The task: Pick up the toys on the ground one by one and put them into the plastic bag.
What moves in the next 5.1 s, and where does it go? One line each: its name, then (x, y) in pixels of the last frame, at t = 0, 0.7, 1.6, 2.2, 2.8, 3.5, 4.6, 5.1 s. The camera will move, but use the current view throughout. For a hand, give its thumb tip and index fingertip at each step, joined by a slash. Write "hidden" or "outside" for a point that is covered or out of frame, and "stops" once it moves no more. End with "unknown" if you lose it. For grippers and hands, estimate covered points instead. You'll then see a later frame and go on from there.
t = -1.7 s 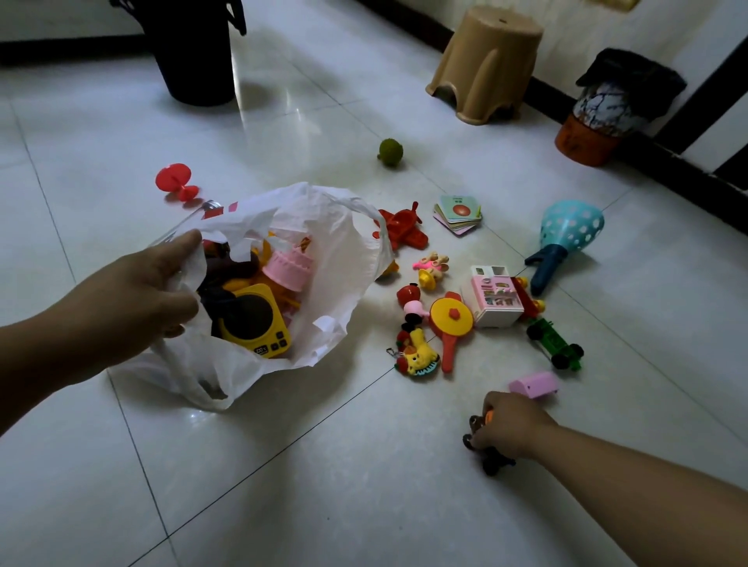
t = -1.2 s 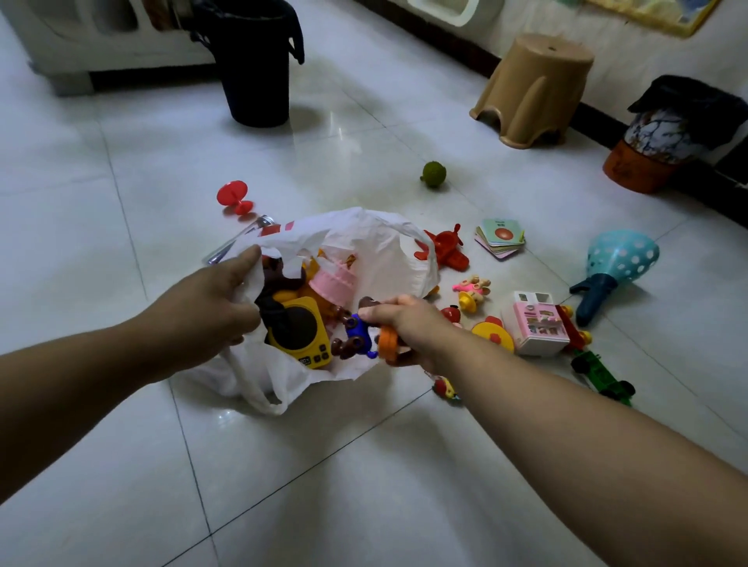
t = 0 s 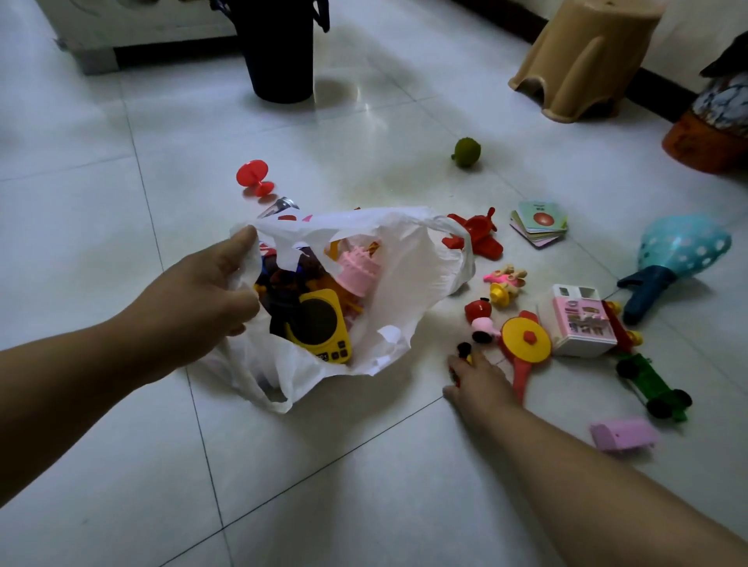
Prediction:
white plastic bag: (333, 302) (348, 298) (308, 303) (298, 303) (324, 300) (293, 303) (318, 310) (328, 274)
yellow cartoon keychain toy: (469, 357) hidden (367, 277) hidden hidden hidden hidden hidden
small red, pink and black figure: (480, 321) (468, 306) (358, 314) (257, 279) (257, 279) (257, 279) hidden hidden
red toy pan with yellow lid: (525, 343) (525, 343) (525, 343) (525, 343) (517, 339) (395, 301) (485, 242) (485, 242)
left hand: (264, 299)/(257, 218) (279, 300)/(264, 222) (223, 300)/(225, 214) (230, 300)/(222, 215) (227, 297)/(237, 213) (212, 284)/(206, 201) (243, 299)/(239, 221) (180, 196)/(224, 151)
right hand: (445, 384)/(448, 356) (463, 330)/(466, 285) (356, 315)/(347, 272) (368, 325)/(351, 303) (490, 368)/(489, 374) (439, 347)/(433, 351) (425, 256)/(446, 243) (461, 74)/(446, 65)

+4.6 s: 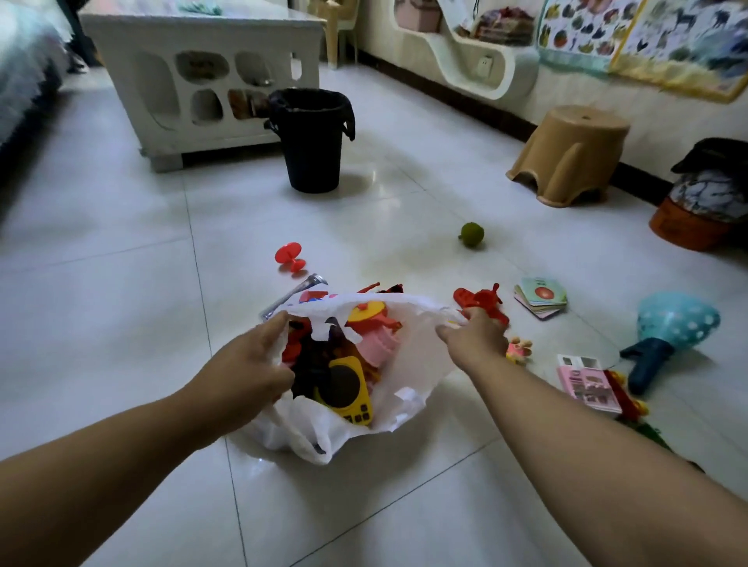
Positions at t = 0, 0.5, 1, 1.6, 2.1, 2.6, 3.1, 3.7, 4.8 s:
white plastic bag: (351, 374) (365, 346) (492, 326) (517, 340) (519, 346) (517, 348) (512, 346) (506, 351) (517, 341)
small pink block toy: (635, 507) (635, 507) (635, 507) (635, 507) (564, 429) (494, 351) (429, 324) (429, 324) hidden
green toy car: (654, 437) (654, 437) (654, 437) (654, 437) (654, 437) (654, 437) (654, 437) (644, 446) (445, 337)
red toy car with yellow wheels: (625, 396) (625, 396) (625, 396) (625, 396) (625, 396) (625, 396) (625, 396) (625, 396) (458, 311)
left hand: (299, 364)/(297, 303) (266, 289)/(292, 254) (410, 244)/(424, 214) (458, 310)/(468, 275) (466, 317)/(480, 276) (441, 318)/(453, 277) (445, 316)/(452, 270) (451, 317)/(456, 270) (446, 313)/(450, 274)
right hand: (438, 329)/(456, 318) (461, 205)/(451, 199) (589, 211)/(594, 205) (609, 292)/(610, 294) (624, 493)/(609, 484) (504, 315)/(504, 328) (564, 395)/(562, 402) (631, 453)/(651, 446) (447, 322)/(448, 326)

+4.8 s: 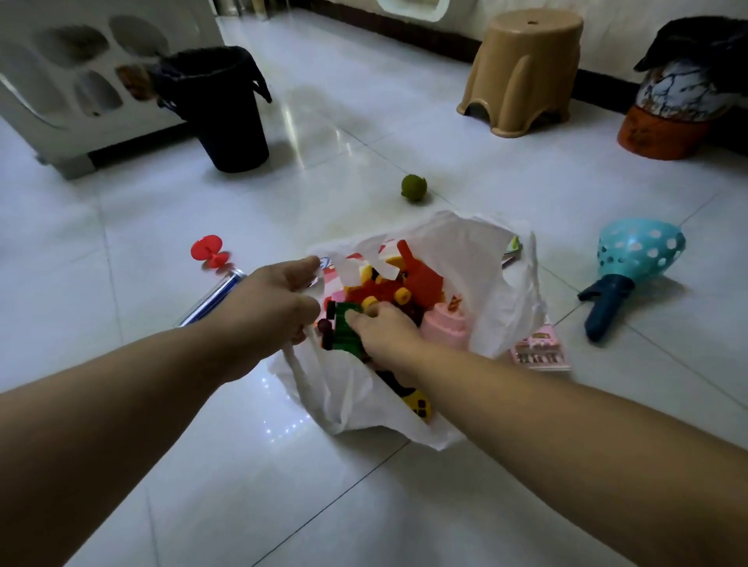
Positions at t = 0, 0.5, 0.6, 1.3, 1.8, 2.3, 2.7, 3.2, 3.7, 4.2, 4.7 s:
white plastic bag: (409, 327) (404, 338) (406, 338) (402, 338) (388, 335) (398, 341) (388, 342) (400, 342) (407, 340) (399, 344) (404, 347)
red toy car with yellow wheels: (376, 289) (350, 317) stops
pink and white toy vending machine: (539, 350) (539, 350) (539, 350) (576, 333) (453, 368) (325, 310) (323, 339) stops
teal ball catcher with dark handle: (633, 257) (633, 257) (633, 257) (633, 257) (633, 257) (633, 257) (633, 257) (633, 257) (626, 253) (606, 276) (583, 351)
left hand: (310, 311)/(322, 258) (317, 305)/(324, 252) (322, 306)/(328, 253) (311, 309)/(321, 254) (311, 311)/(317, 259) (290, 324)/(318, 275) (290, 323)/(321, 273) (299, 318)/(312, 264) (309, 307)/(315, 257) (316, 313)/(324, 262) (319, 324)/(347, 268)
right hand: (345, 310)/(356, 311) (517, 402)/(515, 410) (548, 387)/(548, 388) (549, 365)/(593, 297) (453, 434)/(468, 309) (331, 332)/(316, 282) (399, 312)/(394, 299) (569, 286)/(583, 274) (547, 319)/(577, 293) (535, 376)/(571, 341) (535, 436)/(577, 393)

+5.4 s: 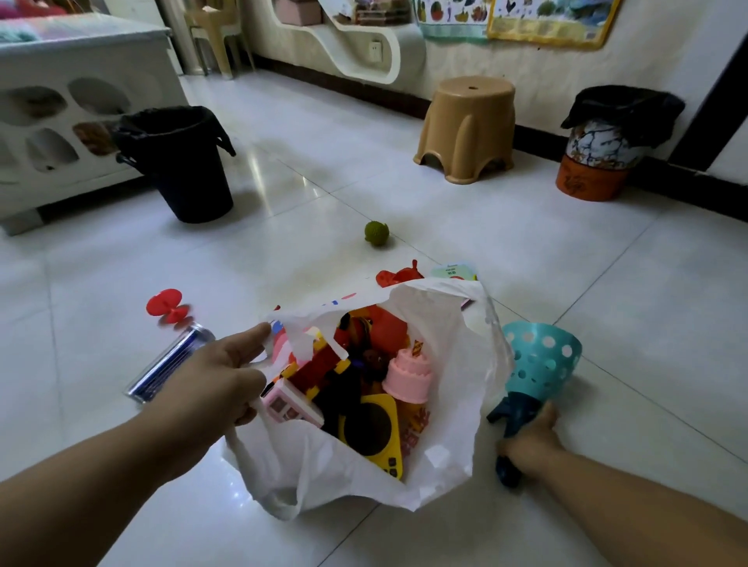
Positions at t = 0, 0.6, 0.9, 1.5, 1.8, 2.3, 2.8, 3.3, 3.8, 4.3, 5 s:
white plastic bag: (362, 395) (349, 401) (359, 406) (337, 392) (324, 399) (328, 391) (324, 366) (335, 335) (282, 282) (201, 173) (227, 196)
teal ball catcher with dark handle: (535, 368) (456, 216) (376, 406) (319, 332) (263, 207) stops
left hand: (255, 389)/(281, 325) (244, 390)/(268, 330) (253, 400)/(271, 333) (218, 385)/(246, 314) (218, 389)/(241, 323) (223, 367)/(240, 307) (198, 389)/(205, 349) (219, 336)/(218, 340) (160, 95)/(122, 104) (152, 78)/(121, 70) (171, 173)/(188, 158)
right hand: (499, 445)/(548, 399) (528, 392)/(537, 326) (469, 489)/(448, 442) (395, 331)/(369, 306) (384, 357)/(374, 331) (437, 287)/(426, 294) (422, 223)/(425, 194) (384, 199)/(379, 170) (314, 86)/(305, 60) (272, 52)/(266, 32) (282, 149)/(285, 138)

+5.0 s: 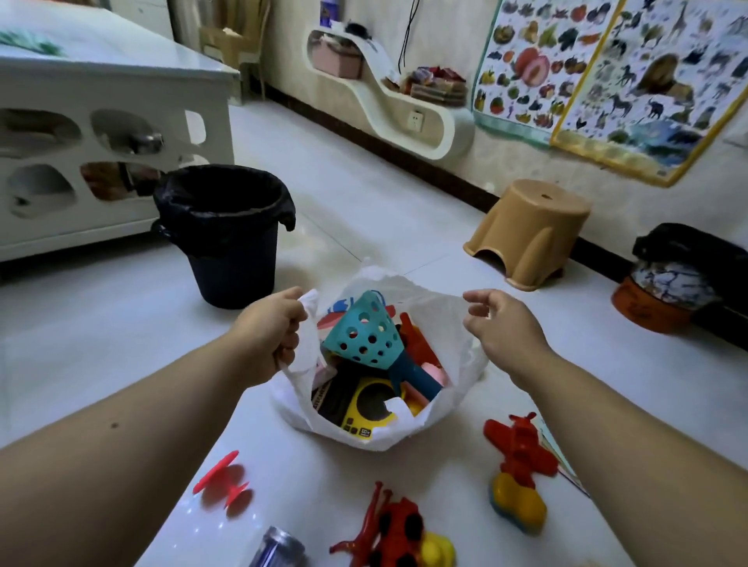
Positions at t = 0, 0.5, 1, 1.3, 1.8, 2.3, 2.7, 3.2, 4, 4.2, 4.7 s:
white plastic bag: (376, 362) (371, 367) (359, 368) (364, 370) (365, 380) (376, 394) (367, 380) (366, 391) (360, 415) (359, 408) (356, 403)
red toy pedestal stand: (223, 479) (223, 479) (241, 504) (292, 435) (344, 414) (356, 406) stops
clear tube with dark contents: (276, 552) (276, 552) (276, 552) (276, 552) (276, 552) outside (427, 435) (347, 394) (362, 434) stops
red toy vehicle with black wheels: (399, 534) (399, 534) (399, 534) (399, 534) (399, 534) (399, 534) (399, 534) (399, 534) (389, 560) outside (416, 496)
yellow rubber duck: (437, 551) (437, 551) (437, 551) (437, 551) (437, 551) (437, 551) (437, 551) (437, 551) (430, 558) (428, 560) (424, 565)
left hand: (299, 321)/(311, 289) (288, 317)/(303, 302) (280, 336)/(291, 314) (292, 328)/(303, 310) (266, 376)/(295, 324) (265, 400)/(296, 347) (268, 392)/(297, 334) (274, 396)/(299, 341) (285, 414)/(312, 360) (290, 412)/(315, 360) (286, 409)/(308, 355)
right hand: (467, 313)/(463, 292) (278, 469)/(260, 441) (244, 499)/(240, 489) (297, 425)/(288, 418) (345, 414)/(340, 395) outside/(274, 563) (454, 492)/(433, 428) (341, 422)/(353, 385) outside/(369, 532) outside outside/(373, 522)

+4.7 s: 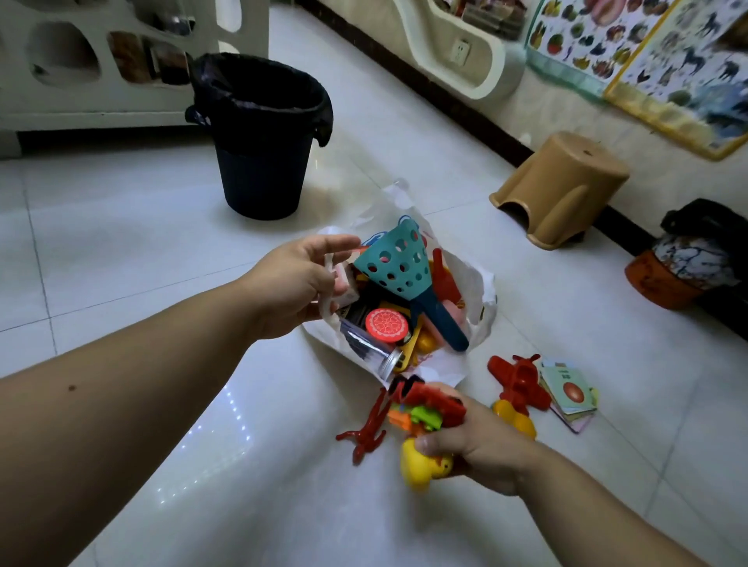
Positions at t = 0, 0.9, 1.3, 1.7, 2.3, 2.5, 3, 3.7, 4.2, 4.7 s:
white plastic bag: (403, 298) (404, 295) (406, 307) (402, 308) (404, 304) (405, 306) (453, 285) (520, 310) (531, 312) (536, 317)
red toy vehicle with black wheels: (425, 406) (352, 321) (352, 321) (352, 321) (352, 321) (352, 321) (352, 321) (352, 321) (352, 321) hidden
yellow rubber duck: (422, 463) (343, 355) stops
red action figure: (368, 430) (368, 430) (361, 440) (377, 435) (362, 329) stops
yellow and blue peanut-shaped toy: (514, 419) (514, 419) (514, 419) (514, 419) (514, 419) (514, 419) (514, 419) (526, 424) (520, 403) (446, 326)
left hand: (336, 294)/(363, 246) (337, 309)/(368, 255) (334, 320)/(366, 267) (345, 312)/(372, 262) (351, 300)/(367, 243) (360, 298)/(361, 239) (425, 290)/(429, 233) (486, 332)/(484, 263) (479, 338)/(518, 281) (490, 345)/(515, 288)
right hand: (411, 454)/(400, 407) (375, 381)/(360, 367) (369, 453)/(356, 416) (367, 439)/(370, 432) (394, 305)/(391, 288) (472, 290)/(473, 267) (517, 210)/(509, 200) (527, 417)/(520, 377) (511, 425)/(509, 385) (436, 342)/(433, 300)

